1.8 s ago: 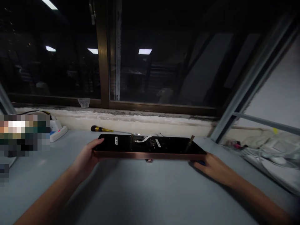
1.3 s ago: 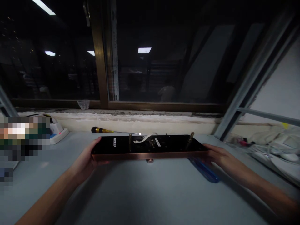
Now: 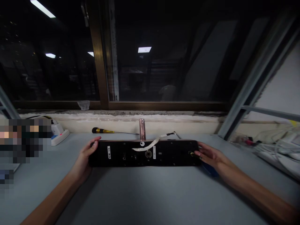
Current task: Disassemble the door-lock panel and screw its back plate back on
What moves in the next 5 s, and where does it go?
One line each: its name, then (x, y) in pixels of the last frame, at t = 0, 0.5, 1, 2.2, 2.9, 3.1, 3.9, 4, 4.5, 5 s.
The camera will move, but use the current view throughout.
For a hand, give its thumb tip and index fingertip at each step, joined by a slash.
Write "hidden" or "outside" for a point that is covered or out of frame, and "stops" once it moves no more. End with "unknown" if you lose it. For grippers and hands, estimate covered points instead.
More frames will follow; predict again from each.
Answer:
left hand: (101, 140)/(102, 138) (98, 138)/(103, 141) (99, 139)/(103, 141) (101, 138)/(103, 142) (101, 138)/(104, 143) (101, 138)/(103, 143) (103, 139)/(105, 144) (103, 139)/(105, 144) (102, 139)/(104, 142) (104, 141)/(103, 142)

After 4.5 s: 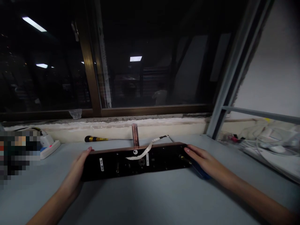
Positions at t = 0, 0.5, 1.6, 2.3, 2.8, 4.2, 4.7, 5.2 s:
left hand: (94, 148)/(96, 151) (96, 149)/(96, 150) (96, 155)/(96, 153) (92, 148)/(93, 151) (92, 148)/(94, 147) (94, 149)/(95, 146) (100, 160)/(104, 154) (102, 159)/(110, 154)
right hand: (183, 148)/(177, 150) (183, 148)/(177, 150) (186, 148)/(184, 155) (187, 143)/(181, 148) (191, 142)/(181, 139) (194, 163)/(193, 160) unknown

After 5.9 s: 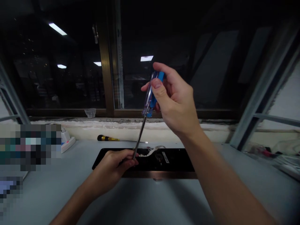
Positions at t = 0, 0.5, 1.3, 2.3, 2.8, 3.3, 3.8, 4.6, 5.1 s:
blue-handled screwdriver: (147, 112) (146, 111) (140, 111) (140, 111) (139, 112) (139, 111) (138, 113) (135, 113) (143, 108)
left hand: (134, 160)/(141, 159) (139, 158)/(142, 160) (136, 158)/(139, 154) (135, 160)/(140, 155) (135, 160)/(139, 156) (135, 160)/(138, 157) (135, 160)/(138, 157) (136, 160)/(134, 162) (133, 164)/(137, 160)
right hand: (151, 79)/(147, 64) (149, 76)/(140, 78) (136, 96)/(130, 101) (137, 95)/(132, 100) (137, 96)/(130, 100) (137, 94)/(128, 95) (136, 96)/(126, 96) (123, 105)/(124, 102) (136, 93)/(134, 95)

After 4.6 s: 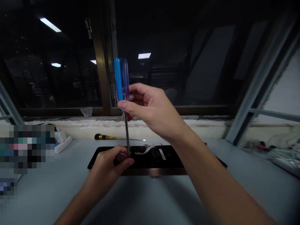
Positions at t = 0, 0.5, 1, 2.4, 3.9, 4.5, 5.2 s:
blue-handled screwdriver: (124, 109) (132, 104) (135, 103) (156, 110) stops
small dark screw: hidden (130, 161) (131, 163) hidden (117, 205) stops
left hand: (131, 159)/(130, 160) (128, 163)/(133, 158) (130, 164)/(133, 159) (111, 199)/(117, 206) (160, 152)/(155, 150) (161, 150)/(155, 147) (162, 148)/(157, 142)
right hand: (113, 101)/(116, 99) (125, 88)/(126, 91) (128, 89)/(130, 89) (148, 101)/(157, 94) (152, 88)/(155, 79) (150, 90)/(153, 80) (149, 96)/(153, 93)

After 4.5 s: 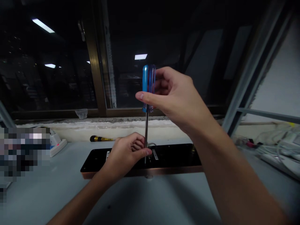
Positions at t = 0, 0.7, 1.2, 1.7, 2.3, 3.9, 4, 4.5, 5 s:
blue-handled screwdriver: (148, 111) (146, 111) (148, 111) (151, 109) (156, 103) (170, 97) (175, 95) (168, 99) (160, 100)
small dark screw: hidden hidden hidden (144, 164) (143, 160) hidden (109, 205) stops
left hand: (152, 150)/(147, 148) (153, 149)/(149, 143) (153, 150)/(148, 143) (146, 164)/(154, 150) (141, 164)/(146, 162) unknown
right hand: (137, 93)/(141, 84) (138, 99)/(142, 96) (139, 98)/(143, 92) (142, 94)/(147, 91) (150, 87)/(155, 84) (165, 81)/(168, 77) (169, 81)/(172, 77) (162, 86)/(169, 83) (154, 87)/(162, 85)

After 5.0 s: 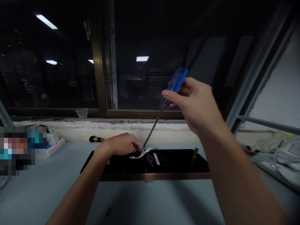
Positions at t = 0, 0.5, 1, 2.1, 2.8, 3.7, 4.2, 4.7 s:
blue-handled screwdriver: (165, 104) (152, 111) (152, 111) (147, 111) (149, 111) (144, 111) stops
left hand: (133, 150)/(142, 153) (131, 149)/(140, 152) (132, 150)/(140, 152) (146, 138)/(147, 138) (150, 140)/(143, 139) (148, 140)/(146, 138) (146, 141)/(142, 140) (146, 140)/(142, 140)
right hand: (160, 92)/(168, 90) (148, 99)/(152, 94) (149, 99)/(151, 95) (139, 99)/(143, 91) (141, 98)/(143, 95) (140, 122)/(140, 124) (138, 123)/(143, 128) (138, 123)/(139, 127)

